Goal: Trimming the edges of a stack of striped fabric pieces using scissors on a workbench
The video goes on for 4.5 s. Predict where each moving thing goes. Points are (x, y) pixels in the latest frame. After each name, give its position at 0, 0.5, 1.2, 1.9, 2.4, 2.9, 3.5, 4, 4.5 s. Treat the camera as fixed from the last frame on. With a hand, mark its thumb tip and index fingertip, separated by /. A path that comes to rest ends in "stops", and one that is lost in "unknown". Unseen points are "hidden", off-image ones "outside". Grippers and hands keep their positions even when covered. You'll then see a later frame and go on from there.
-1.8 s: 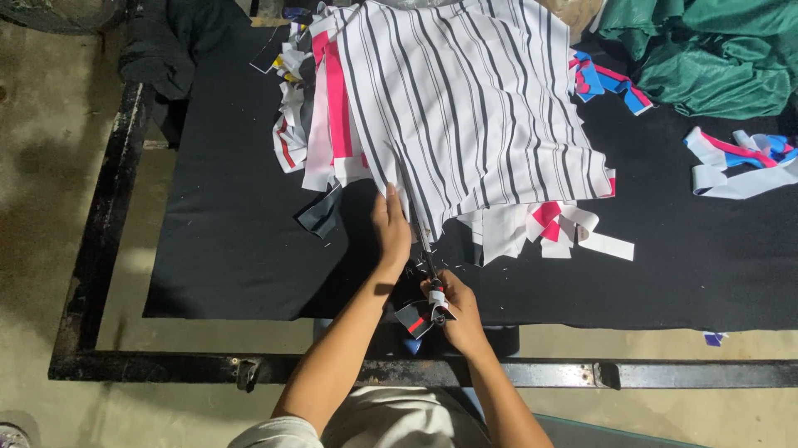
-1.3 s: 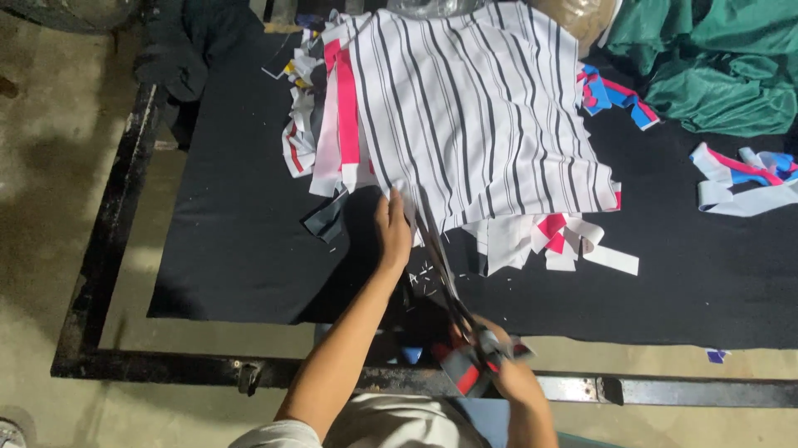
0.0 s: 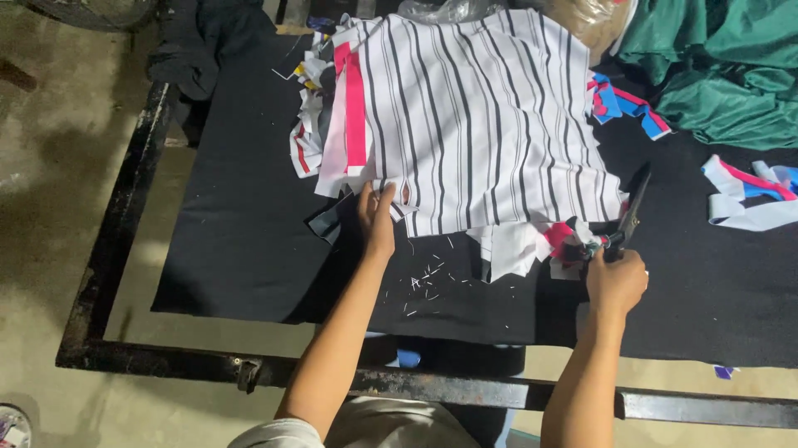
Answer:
large tailor's scissors: (625, 228) (623, 229) (626, 230) (625, 228) (625, 227) (625, 224) (625, 225) (629, 233) (558, 212)
left hand: (395, 181)/(378, 173) (412, 188)/(395, 178) (412, 180)/(395, 175) (406, 184)/(389, 179) (396, 182)/(377, 165) (388, 177)/(401, 178) (407, 178)/(410, 181) (423, 190)/(417, 190) (410, 178)/(412, 188)
right hand: (600, 253)/(616, 260) (598, 252)/(609, 257) (593, 252)/(609, 258) (594, 252)/(606, 260) (593, 250)/(606, 259) (593, 251)/(606, 259) (591, 251)/(603, 260) (612, 245)/(615, 244) (515, 263)/(519, 265)

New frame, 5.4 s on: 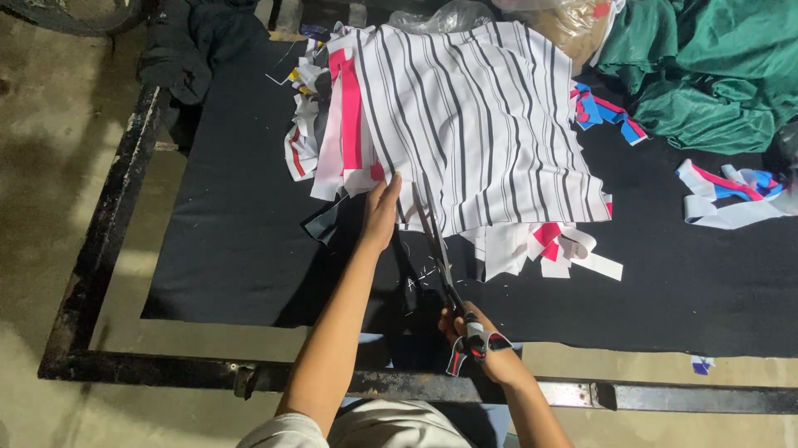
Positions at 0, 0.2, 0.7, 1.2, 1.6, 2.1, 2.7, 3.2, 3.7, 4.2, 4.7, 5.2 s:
large tailor's scissors: (446, 276) (445, 272) (441, 265) (441, 247) (438, 240) (436, 243) (439, 245) (440, 246) (440, 245) (440, 244) (440, 244) (446, 249)
left hand: (397, 177)/(408, 174) (393, 177)/(395, 171) (392, 177)/(398, 169) (397, 183)/(408, 189) (398, 181)/(404, 200) (394, 177)/(406, 189) (391, 182)/(399, 180) (392, 183)/(394, 176) (389, 189)/(389, 182) (390, 185)/(392, 176) (391, 183)/(389, 175) (384, 184)/(382, 175)
right hand: (459, 321)/(446, 313) (457, 315)/(444, 307) (453, 305)/(442, 303) (447, 271)/(439, 272) (433, 260)/(431, 269) (431, 263)/(431, 274) (430, 263)/(431, 275) (431, 264)/(432, 278) (434, 266)/(433, 277) (437, 265)/(435, 277) (434, 263)/(437, 278) (444, 276)/(440, 277)

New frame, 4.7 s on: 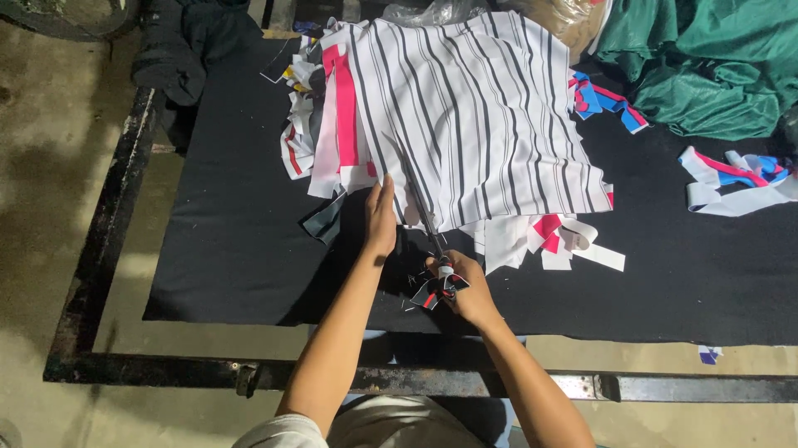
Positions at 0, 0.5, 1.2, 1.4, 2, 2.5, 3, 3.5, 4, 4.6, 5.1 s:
large tailor's scissors: (434, 240) (440, 245) (646, 261) (642, 259) (651, 268) stops
white fabric piece with black stripes: (470, 122) (471, 122) (467, 121) (465, 122) (467, 123) (471, 122) (466, 132) (481, 139) (537, 59) (473, 131) (475, 127)
left hand: (387, 180)/(386, 171) (380, 180)/(379, 172) (383, 176)/(379, 170) (390, 184)/(356, 158) (422, 210)/(412, 201) (410, 180)/(405, 175) (401, 194)/(407, 190) (402, 53)/(399, 77) (425, 77)/(435, 54) (403, 186)/(379, 181) (399, 180)/(388, 183)
right hand: (432, 259)/(435, 275) (442, 272)/(439, 273) (626, 284)/(633, 302) (620, 290)/(634, 300) (547, 220)/(550, 204) (549, 217)/(554, 204) (587, 202)/(584, 201) (631, 52)/(631, 67) (743, 64)/(734, 68) (525, 209)/(546, 185) (483, 222)/(489, 218)

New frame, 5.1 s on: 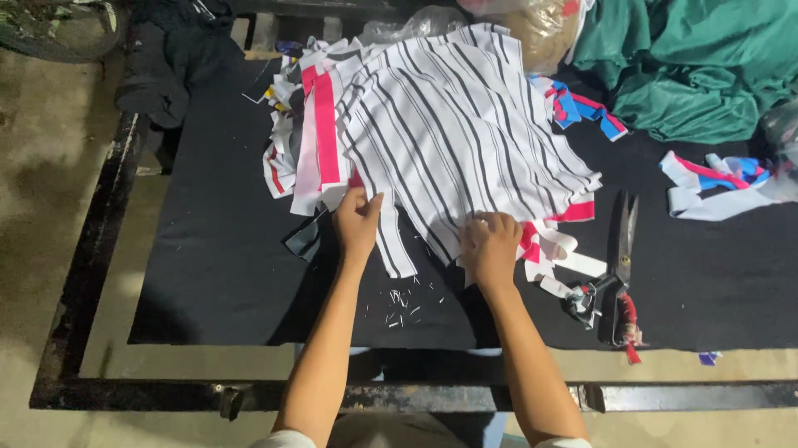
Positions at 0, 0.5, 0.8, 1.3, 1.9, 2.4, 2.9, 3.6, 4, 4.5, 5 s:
large tailor's scissors: (622, 266) (622, 266) (622, 253) (618, 258) (585, 247) (587, 246) (586, 244) stops
left hand: (378, 195)/(368, 197) (384, 196)/(376, 198) (378, 193)/(378, 187) (382, 191)/(379, 187) (382, 198)/(381, 211) (374, 187)/(357, 215) (382, 188)/(384, 186) (368, 187)/(360, 176) (322, 185)/(336, 154) (357, 193)/(396, 171) (398, 206)/(441, 195)
right hand: (464, 233)/(470, 229) (518, 236)/(530, 224) (608, 259)/(630, 267) (609, 270)/(623, 272) (588, 262)/(603, 263) (564, 269)/(588, 280) (564, 272)/(589, 273) (552, 278)/(591, 276) (560, 278)/(588, 274) (436, 243)/(437, 240) (436, 242)/(434, 253)

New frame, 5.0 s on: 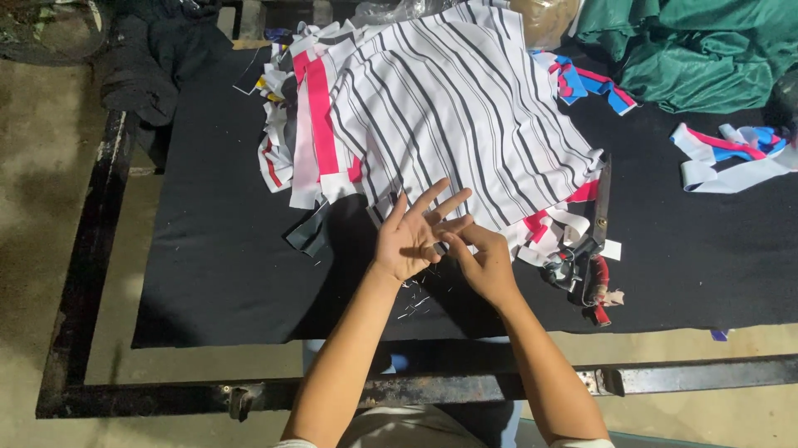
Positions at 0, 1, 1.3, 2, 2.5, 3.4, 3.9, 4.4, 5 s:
large tailor's scissors: (598, 229) (598, 229) (598, 226) (597, 227) (598, 227) (597, 209) (645, 180) (482, 259) (443, 262)
left hand: (402, 192)/(446, 179) (379, 189)/(400, 178) (374, 178)/(351, 180) (359, 172)/(364, 174) (383, 174)/(382, 175) (380, 174)/(393, 172) (372, 170)/(389, 165) (368, 173)/(374, 179) (353, 177)/(359, 169)
right hand: (443, 229)/(441, 240) (481, 229)/(474, 228) (592, 225)/(607, 229) (573, 258)/(598, 258) (566, 261)/(588, 264) (592, 218)/(589, 234) (645, 204)/(610, 202) (531, 263)/(497, 269) (462, 305)/(452, 303)

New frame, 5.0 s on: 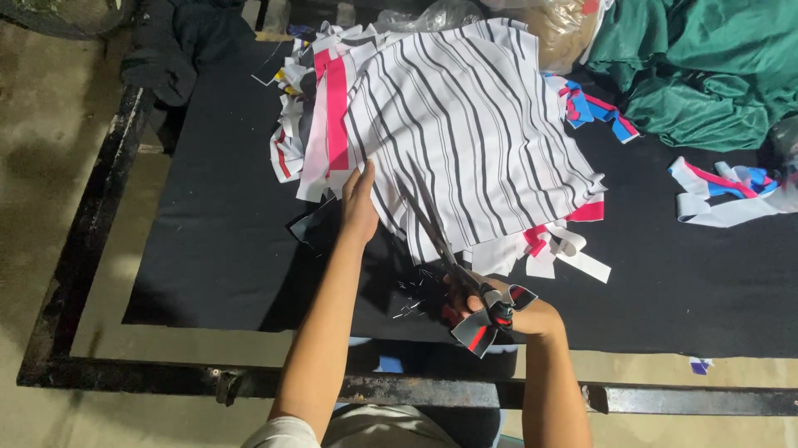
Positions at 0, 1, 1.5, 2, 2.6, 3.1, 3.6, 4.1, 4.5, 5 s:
large tailor's scissors: (449, 261) (443, 255) (438, 245) (435, 232) stops
left hand: (365, 173)/(370, 167) (376, 175)/(377, 172) (379, 178)/(378, 178) (383, 178)/(393, 173) (375, 177)/(385, 168) (372, 180)/(380, 170) (369, 184)/(376, 172) (369, 185)/(374, 172) stops
right hand: (463, 305)/(452, 304) (446, 301)/(439, 281) (435, 282)/(430, 259) (437, 276)/(435, 259) (441, 269)/(435, 260) (434, 264)/(432, 255) (434, 265)/(434, 253) (434, 268)/(436, 252) stops

